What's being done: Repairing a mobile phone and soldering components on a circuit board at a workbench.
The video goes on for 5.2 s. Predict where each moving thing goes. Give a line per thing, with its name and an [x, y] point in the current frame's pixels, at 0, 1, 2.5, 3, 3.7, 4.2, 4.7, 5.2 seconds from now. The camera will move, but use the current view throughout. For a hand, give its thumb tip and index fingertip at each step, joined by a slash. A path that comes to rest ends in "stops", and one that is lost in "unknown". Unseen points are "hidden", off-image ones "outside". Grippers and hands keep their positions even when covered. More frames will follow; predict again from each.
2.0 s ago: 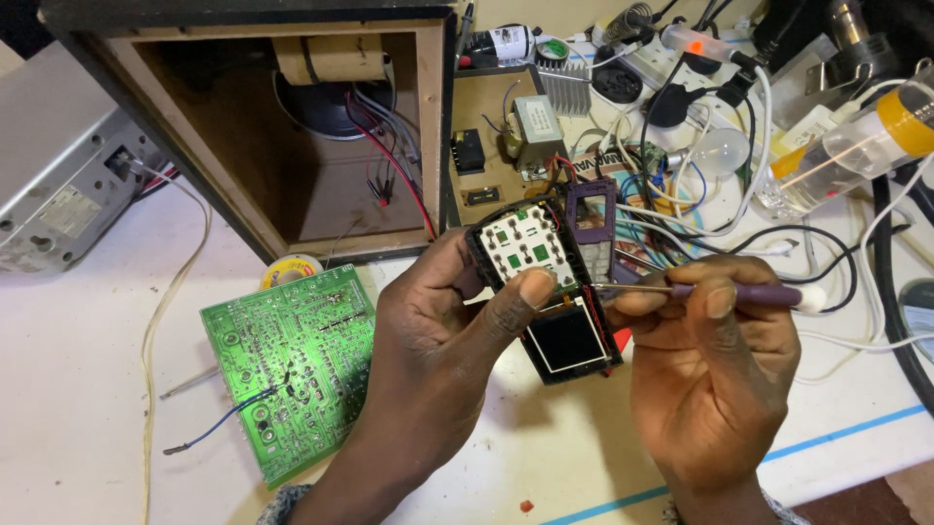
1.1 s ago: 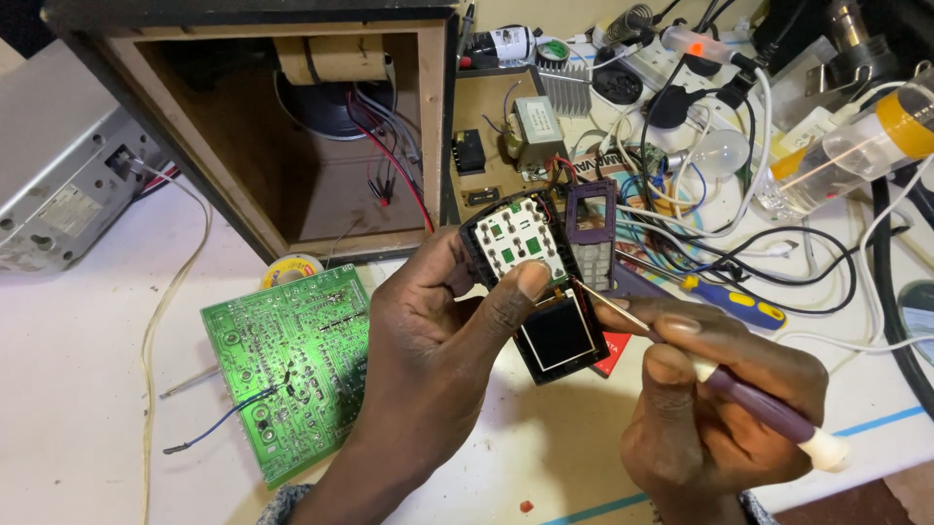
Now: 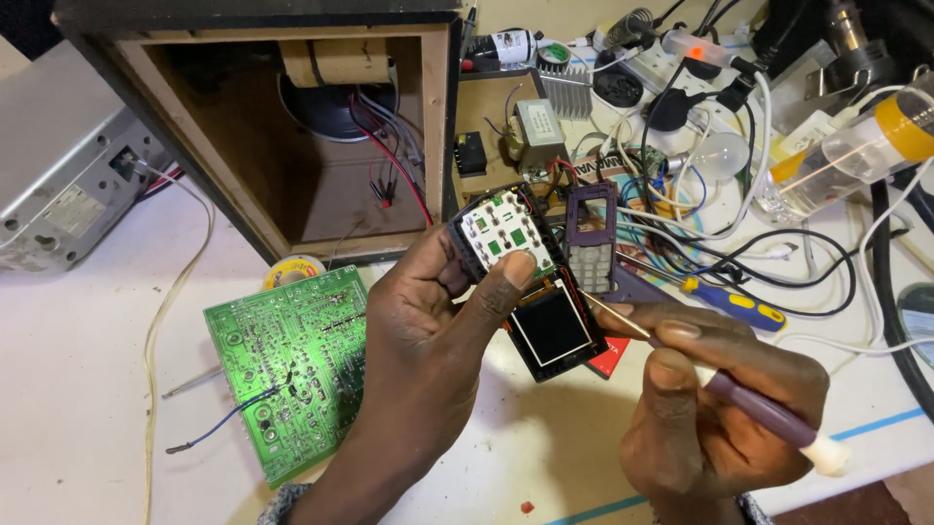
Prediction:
opened mobile phone body: [528, 281] [537, 273] [560, 285] [569, 297] [534, 309] [538, 299] [531, 298] [531, 302]
purple and white precision screwdriver: [715, 381] [669, 310] [672, 329] [694, 342] [659, 317] [696, 365] [660, 369] [657, 369]
left hand: [522, 262]/[520, 225] [483, 235]/[493, 290] [536, 283]/[521, 299] [545, 294]/[533, 316] [547, 293]/[527, 245] [541, 278]/[519, 256] [543, 278]/[523, 246] [544, 282]/[525, 247]
right hand: [669, 354]/[691, 334] [624, 336]/[645, 276] [628, 294]/[622, 263] [640, 293]/[618, 281] [619, 304]/[614, 254] [646, 335]/[640, 298] [614, 341]/[623, 323] [608, 343]/[616, 329]

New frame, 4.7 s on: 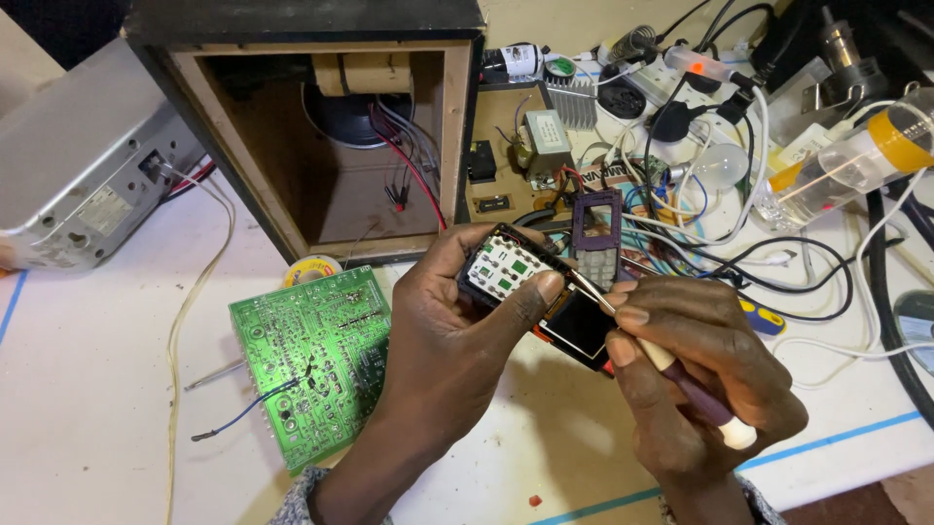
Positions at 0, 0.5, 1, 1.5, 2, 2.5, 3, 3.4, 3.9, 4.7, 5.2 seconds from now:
opened mobile phone body: [543, 295] [543, 298] [545, 300] [543, 300] [549, 306] [546, 304] [523, 278] [531, 301] [503, 286] [521, 303] [519, 315]
purple and white precision screwdriver: [664, 360] [661, 361] [680, 364] [675, 360] [691, 351] [683, 347] [708, 298] [648, 388] [674, 383] [701, 315] [613, 310]
red phone battery: [609, 369] [609, 369] [609, 369] [609, 369] [609, 369] [609, 369] [609, 369] [604, 359] [612, 387] [602, 327] [522, 350]
left hand: [555, 275]/[535, 246] [555, 279]/[537, 247] [555, 282]/[533, 249] [557, 282]/[541, 246] [561, 290]/[546, 250] [557, 286]/[543, 247] [496, 249]/[490, 241] [531, 318]/[519, 242] [517, 253]/[528, 304] [513, 265]/[536, 243] [515, 266]/[561, 303]
right hand: [621, 334]/[629, 317] [615, 337]/[623, 323] [641, 340]/[652, 322] [634, 334]/[639, 320] [648, 343]/[651, 318] [639, 333]/[639, 314] [640, 303]/[653, 265] [603, 381]/[609, 339] [621, 379]/[611, 353] [625, 333]/[656, 279] [545, 322]/[558, 295]

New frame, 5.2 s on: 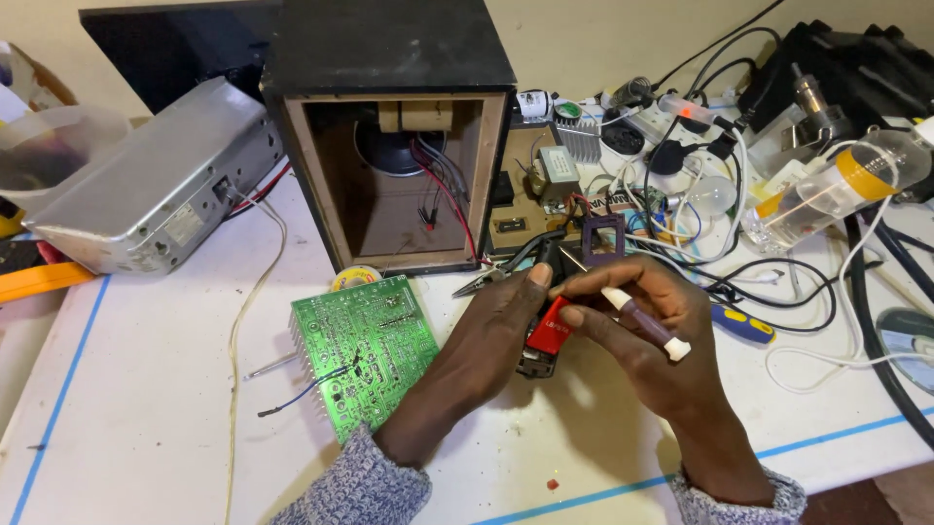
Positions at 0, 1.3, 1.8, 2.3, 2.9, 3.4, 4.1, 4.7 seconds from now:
opened mobile phone body: [546, 306] [523, 292] [561, 287] [572, 293] [577, 300] [573, 300] [541, 313] [540, 304]
purple and white precision screwdriver: [623, 303] [582, 345] [632, 315] [665, 315] [670, 319] [679, 313] [707, 324] [693, 289]
red phone battery: [552, 327] [521, 315] hidden hidden hidden hidden hidden hidden
purple phone front cover with keypad: [603, 251] [603, 251] [603, 251] [603, 251] [603, 251] [603, 251] [603, 251] [636, 262]
left hand: [545, 263]/[579, 300] [508, 249]/[529, 305] [557, 273]/[560, 272] [569, 282]/[578, 274] [580, 294]/[589, 283] [566, 282]/[570, 292] [560, 289]/[554, 293] [511, 285]/[544, 280]
right hand: [566, 314]/[577, 292] [539, 349]/[549, 326] [579, 319]/[600, 290] [612, 300]/[631, 291] [618, 297]/[636, 293] [626, 289]/[639, 286] [676, 313]/[673, 322] [636, 289]/[644, 306]

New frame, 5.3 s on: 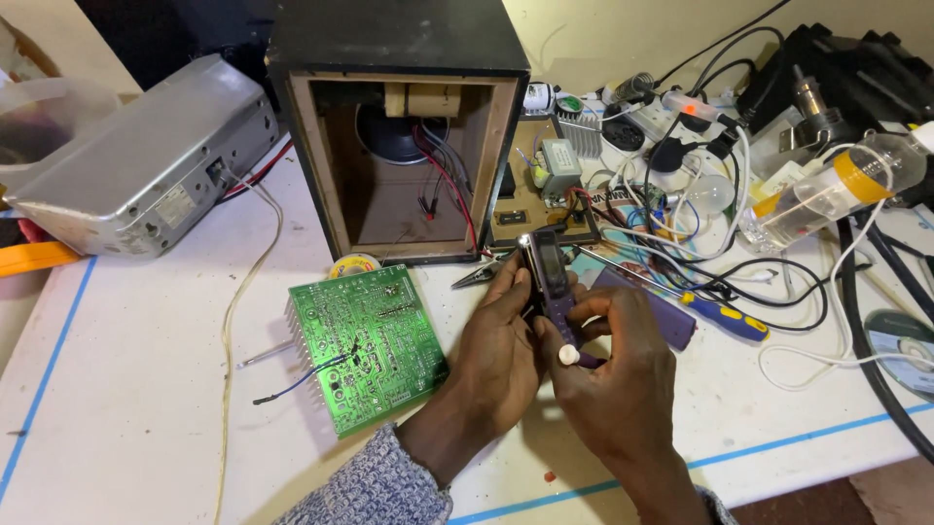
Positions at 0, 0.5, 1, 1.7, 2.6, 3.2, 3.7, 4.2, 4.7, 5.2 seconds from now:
opened mobile phone body: [534, 289] [539, 292] [552, 288] [564, 275] [571, 289] [574, 289] [576, 295] stops
purple and white precision screwdriver: [578, 354] [585, 340] [606, 329] [615, 373] [665, 351] [648, 352] [645, 353] [649, 356] [651, 354] [644, 359]
purple phone front cover with keypad: [556, 287] [559, 286] [572, 282] [599, 350] [604, 354] hidden hidden hidden hidden hidden
left hand: [524, 275]/[535, 247] [540, 275]/[545, 235] [546, 274]/[558, 236] [531, 257]/[570, 235] [541, 270]/[575, 255] [545, 275]/[581, 254] [548, 277]/[582, 259] stops
right hand: [541, 327]/[575, 318] [541, 332]/[576, 291] [563, 332]/[592, 278] [577, 369]/[610, 329] [615, 328]/[621, 313] [594, 322]/[603, 317] [593, 319]/[599, 318] [593, 326]/[602, 322] [596, 324]/[603, 321] [588, 328]/[604, 321]

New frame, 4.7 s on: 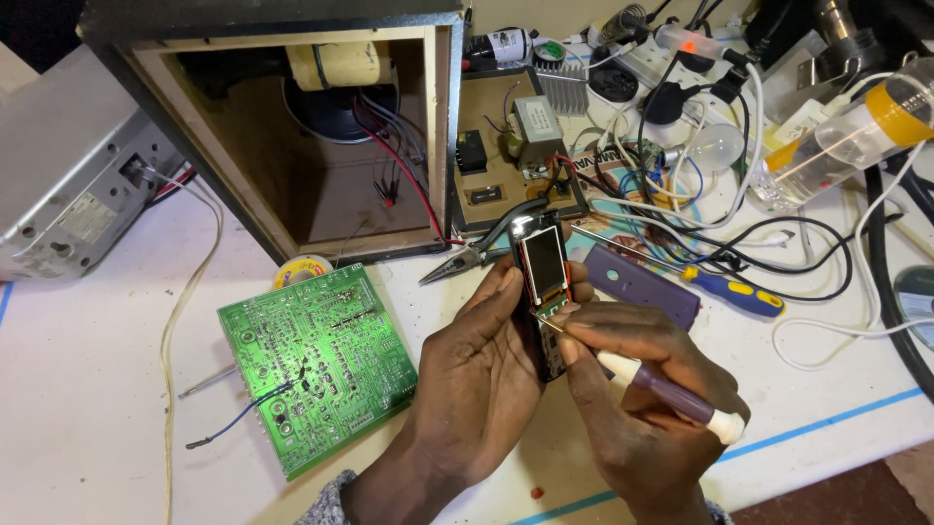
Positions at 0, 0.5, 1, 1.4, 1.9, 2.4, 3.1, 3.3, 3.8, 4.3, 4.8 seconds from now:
purple and white precision screwdriver: [635, 373] [628, 375] [629, 377] [624, 378] [626, 380] [628, 375] [643, 387] [643, 385] [639, 379] [660, 372] [646, 370]
left hand: [514, 280]/[551, 251] [516, 281]/[551, 254] [513, 278]/[545, 252] [515, 277]/[548, 256] [514, 281]/[547, 257] [522, 284]/[558, 264] [525, 282]/[565, 263] [525, 284]/[563, 264] [531, 290]/[565, 274] [533, 289]/[562, 267] [530, 291]/[561, 266]
right hand: [567, 337]/[575, 334] [560, 339]/[578, 330] [564, 341]/[580, 331] [562, 342]/[581, 333] [566, 340]/[580, 335] [568, 336]/[580, 331] [573, 346]/[589, 344] [574, 345]/[590, 343] [571, 346]/[589, 340] [591, 344]/[609, 347] [577, 344]/[597, 341]

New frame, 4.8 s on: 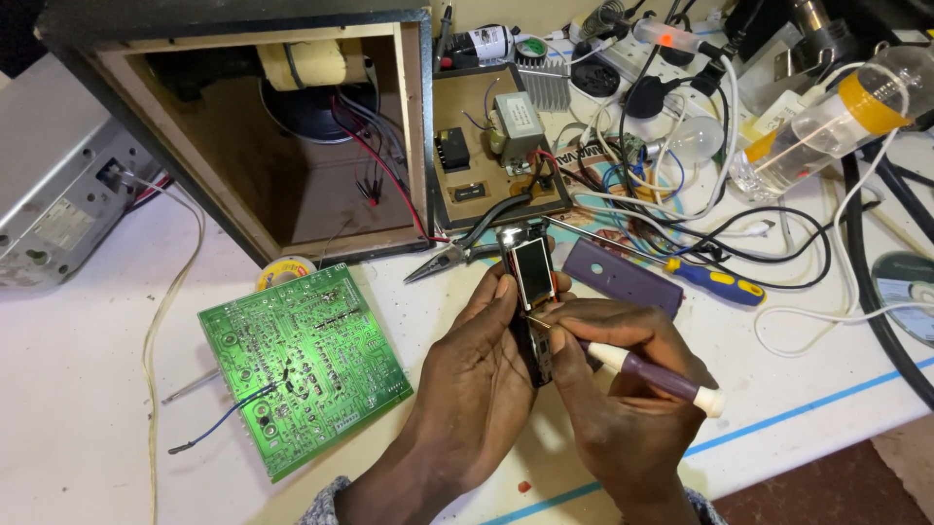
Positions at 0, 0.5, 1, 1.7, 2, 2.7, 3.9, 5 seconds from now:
opened mobile phone body: [536, 300] [538, 298] [525, 291] [479, 279] [479, 292] [511, 297] [485, 283] [469, 329]
purple and white precision screwdriver: [623, 360] [654, 364] [631, 370] [662, 342] [579, 356] [614, 350] [583, 360] [733, 354]
purple phone front cover with keypad: hidden [577, 363] [577, 363] [551, 300] [473, 303] [497, 319] [478, 301] [462, 351]
left hand: [509, 285]/[540, 260] [504, 278]/[550, 253] [483, 267]/[539, 247] [434, 257]/[480, 234] [453, 262]/[491, 244] [504, 276]/[551, 252] [457, 254]/[500, 234] [481, 250]/[512, 268]
right hand: [557, 336]/[576, 333] [583, 335]/[601, 337] [564, 377]/[600, 328] [578, 334]/[609, 292] [507, 344]/[531, 287] [549, 323]/[549, 292] [515, 354]/[523, 334] [723, 313]/[729, 336]

